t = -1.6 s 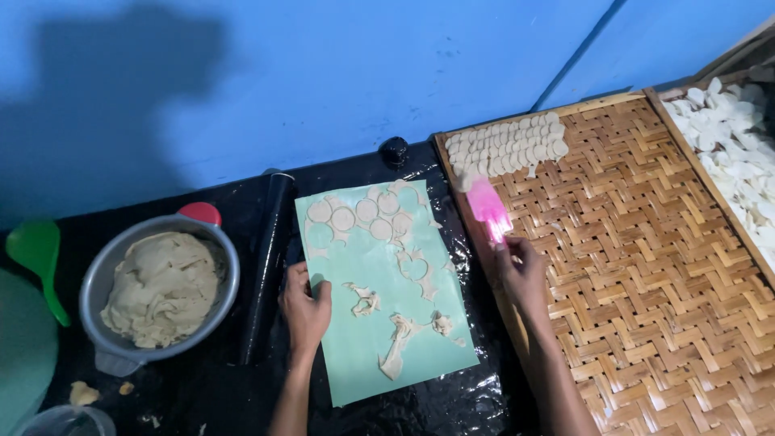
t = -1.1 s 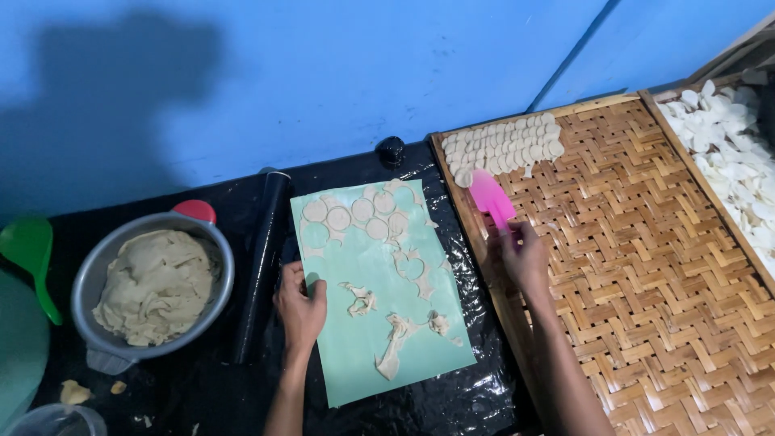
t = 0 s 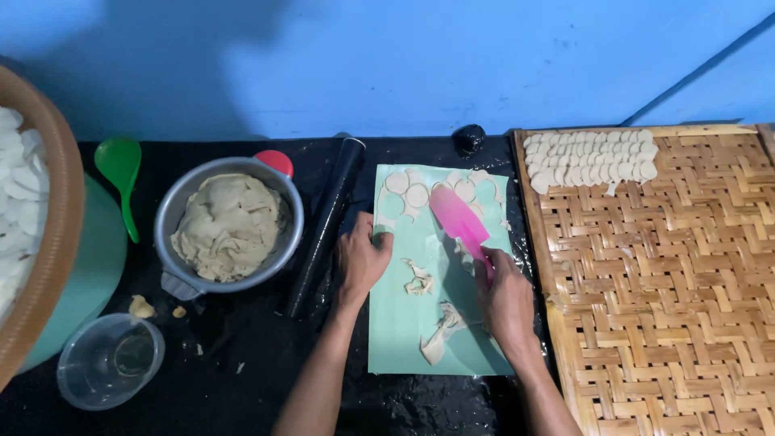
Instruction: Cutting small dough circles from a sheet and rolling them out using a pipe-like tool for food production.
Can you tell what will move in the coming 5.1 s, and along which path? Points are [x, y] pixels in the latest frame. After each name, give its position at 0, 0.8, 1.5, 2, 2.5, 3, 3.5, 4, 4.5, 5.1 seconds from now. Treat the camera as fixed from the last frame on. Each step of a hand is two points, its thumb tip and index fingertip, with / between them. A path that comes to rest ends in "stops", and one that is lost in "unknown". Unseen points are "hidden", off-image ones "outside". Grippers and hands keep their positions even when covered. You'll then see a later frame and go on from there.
pink spatula: [460, 220] [447, 217] [450, 238] [459, 224] [432, 247] [468, 256] [443, 237] [567, 222] [577, 215] [511, 229]
small dough circle: [417, 195] [419, 192] [417, 214] [413, 223] [413, 223] [413, 223] [410, 223] [548, 190] stops
left hand: [385, 230]/[376, 224] [385, 230]/[375, 225] [386, 230]/[375, 220] [384, 230]/[374, 220] [383, 230]/[374, 220] [380, 229]/[374, 220] [380, 230]/[372, 221] [387, 228]/[380, 219] [385, 230]/[378, 220] [382, 219]/[379, 208]
right hand: [478, 264]/[486, 251] [462, 254]/[466, 244] [477, 275]/[470, 276] [483, 266]/[485, 250] [457, 289]/[460, 269] [498, 294]/[502, 280] [463, 273]/[468, 265] [571, 259]/[579, 257] [581, 244]/[589, 243] [525, 273]/[533, 258]

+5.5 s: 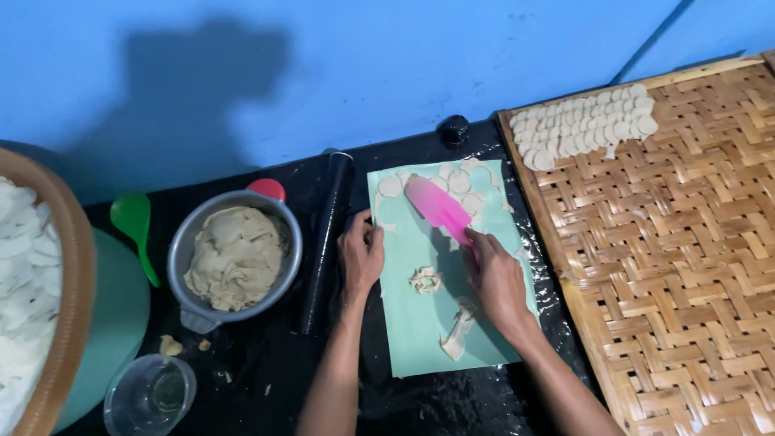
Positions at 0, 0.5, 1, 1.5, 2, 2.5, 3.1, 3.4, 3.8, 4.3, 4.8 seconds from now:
pink spatula: [441, 208] [442, 211] [434, 200] [427, 200] [432, 198] [575, 195] [590, 187] [561, 193] [502, 233] [494, 229] [486, 229]
small dough circle: [390, 187] [390, 187] [390, 187] [390, 187] [397, 179] [541, 164] [556, 163] stops
left hand: [380, 227]/[376, 212] [396, 243]/[373, 199] [397, 246]/[373, 199] stops
right hand: [467, 251]/[468, 230] [466, 254]/[469, 234] [459, 238]/[460, 220] [448, 229]/[451, 216] [459, 236]/[451, 235] [585, 233]/[590, 227] [599, 227]/[607, 216] [572, 242]/[579, 227] [527, 277]/[527, 259] [514, 266]/[521, 252] [511, 269]/[510, 259]

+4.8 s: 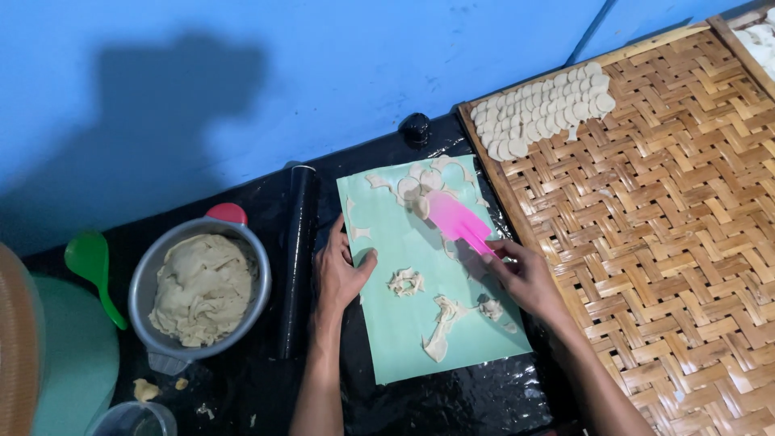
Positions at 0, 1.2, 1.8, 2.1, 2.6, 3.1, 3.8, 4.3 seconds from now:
pink spatula: [459, 222] [567, 168] [458, 208] [453, 203] [444, 205] [461, 199] [570, 166] [580, 163]
small dough circle: [421, 206] [529, 146] stops
small dough circle: [408, 188] [408, 188] [408, 188] [408, 188] [408, 192] [426, 175] [543, 139] [542, 142]
right hand: [487, 259]/[486, 249] [579, 201]/[588, 188] [482, 248]/[486, 229] [475, 245]/[480, 224] [469, 236]/[471, 223] [483, 239]/[480, 232] [579, 200]/[587, 192] [589, 202]/[597, 186]

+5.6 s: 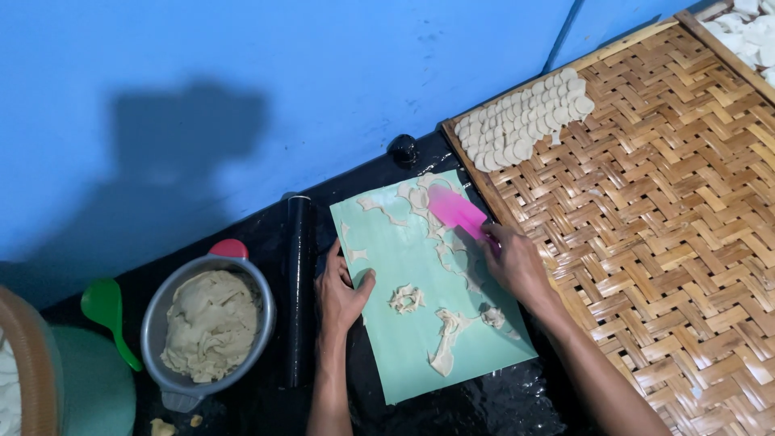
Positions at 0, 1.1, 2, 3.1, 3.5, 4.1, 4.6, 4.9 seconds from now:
pink spatula: [460, 212] [449, 231] [506, 196] [572, 164] [489, 232] [435, 252] [485, 225] [472, 220]
small dough circle: [419, 199] [412, 214] [476, 170] [517, 153] [534, 146] stops
right hand: [482, 239]/[486, 226] [489, 264]/[480, 260] [523, 236]/[525, 228] [584, 209]/[592, 195] [515, 266]/[519, 247] [479, 285]/[471, 264] [509, 268]/[510, 244] [496, 262]/[497, 240]

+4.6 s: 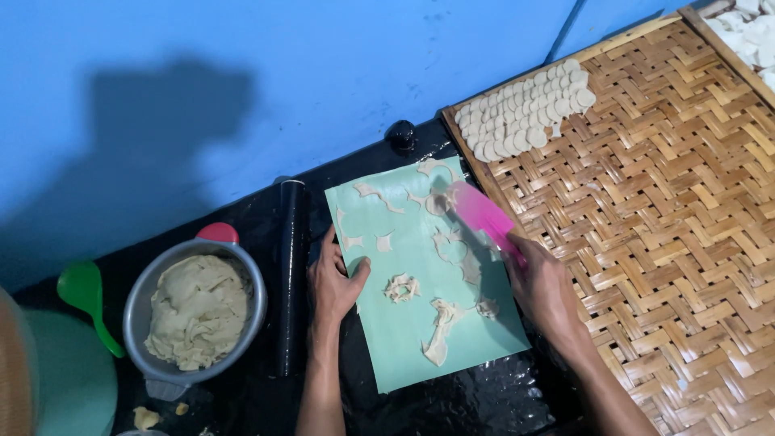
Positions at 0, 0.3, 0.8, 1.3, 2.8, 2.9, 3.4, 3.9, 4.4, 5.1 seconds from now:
pink spatula: [483, 216] [470, 210] [440, 214] [452, 233] [455, 203] [441, 213] [469, 209] [429, 251] [493, 224] [473, 224]
right hand: [506, 259]/[508, 235] [494, 253]/[495, 231] [466, 253]/[466, 232] [494, 284]/[475, 254] [485, 242]/[480, 218] [472, 249]/[466, 226] [492, 254]/[492, 224] [476, 294]/[464, 260] [515, 269]/[515, 248] [501, 262]/[500, 251]

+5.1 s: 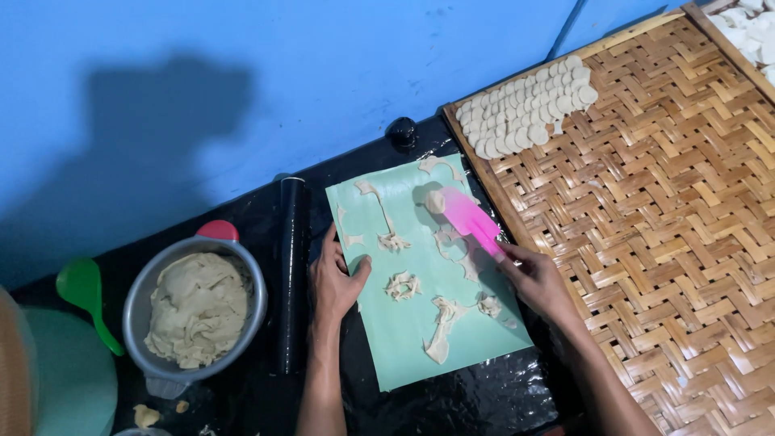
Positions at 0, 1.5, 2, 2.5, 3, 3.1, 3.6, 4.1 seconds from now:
pink spatula: [472, 220] [528, 207] [505, 238] [454, 191] [485, 211] [498, 218] [508, 252] [544, 249]
small dough circle: [436, 201] [550, 121] stops
left hand: [367, 261]/[334, 218] [371, 263]/[339, 220] [364, 274]/[330, 233] [368, 273]/[333, 236] [366, 270]/[325, 247] [372, 291]/[326, 268] [384, 364]/[372, 354] [379, 362]/[367, 351]
right hand: [500, 259]/[499, 248] [549, 250]/[556, 229] [536, 270]/[539, 259] [485, 226]/[480, 208] [518, 249]/[515, 226] [532, 257]/[529, 233] [546, 301]/[541, 274] [573, 298]/[576, 275]

